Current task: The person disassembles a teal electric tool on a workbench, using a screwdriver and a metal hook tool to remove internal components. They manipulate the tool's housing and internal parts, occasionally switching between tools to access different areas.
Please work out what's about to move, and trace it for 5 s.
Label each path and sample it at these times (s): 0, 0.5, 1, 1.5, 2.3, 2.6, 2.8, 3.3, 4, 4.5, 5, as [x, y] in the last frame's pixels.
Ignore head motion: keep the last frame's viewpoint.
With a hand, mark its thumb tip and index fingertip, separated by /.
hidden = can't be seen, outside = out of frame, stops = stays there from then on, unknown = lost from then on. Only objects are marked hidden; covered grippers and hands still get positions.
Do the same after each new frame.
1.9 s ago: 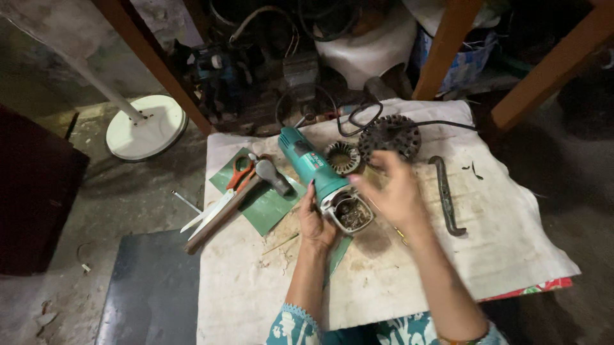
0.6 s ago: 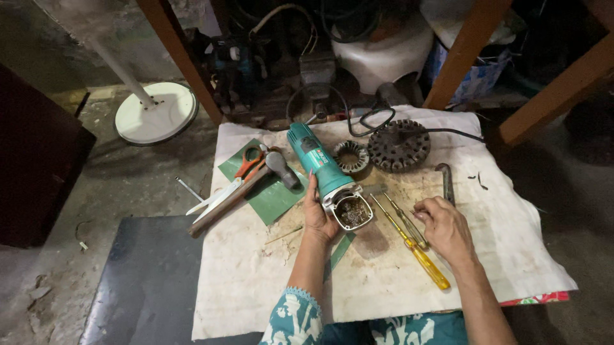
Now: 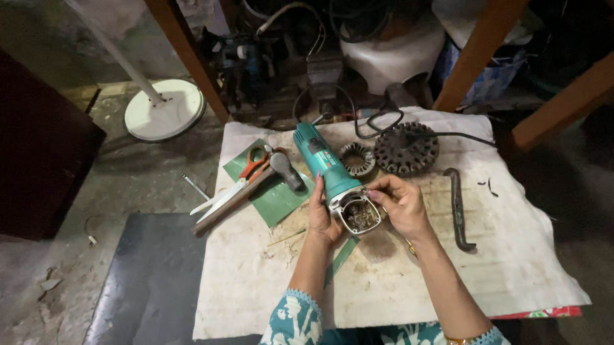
right hand: [371, 192]/[370, 189] [370, 192]/[370, 189] [366, 190]/[369, 187] [383, 188]/[383, 188] [415, 231]/[423, 229] [409, 234]/[423, 230] [412, 233]/[422, 229] [409, 228]/[414, 219] [408, 227]/[412, 224] stops

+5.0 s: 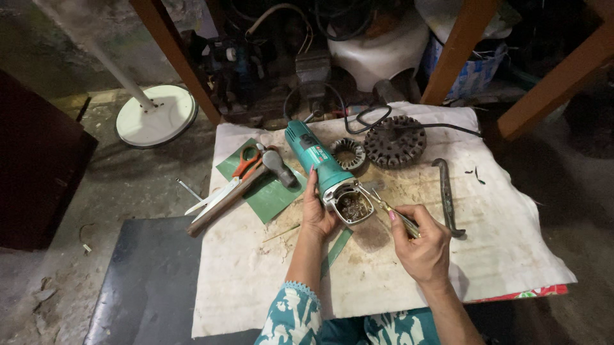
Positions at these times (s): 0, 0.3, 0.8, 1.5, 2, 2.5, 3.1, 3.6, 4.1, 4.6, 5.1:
right hand: [394, 214]/[398, 211] [393, 215]/[396, 211] [392, 215]/[396, 210] [390, 210]/[395, 202] [384, 218]/[391, 208] stops

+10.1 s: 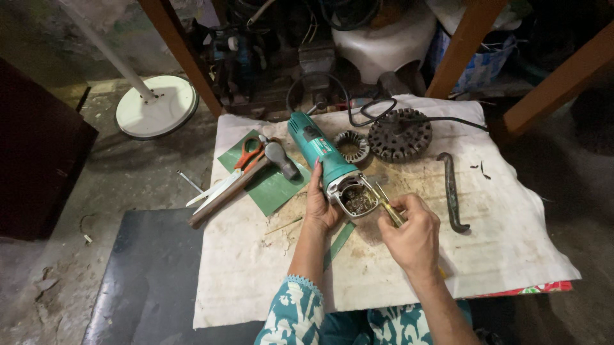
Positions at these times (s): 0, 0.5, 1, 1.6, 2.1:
small clear-handled screwdriver: [388, 208] [389, 208] [392, 199] [385, 196] [384, 194]
left hand: [317, 162]/[340, 161] [319, 165]/[342, 164] [318, 179]/[344, 167] [336, 179]/[344, 174] [335, 177]/[340, 173]
right hand: [384, 210]/[393, 203] [382, 212]/[388, 202] [388, 204]/[392, 191] [387, 195]/[387, 191] [384, 194]/[389, 192]

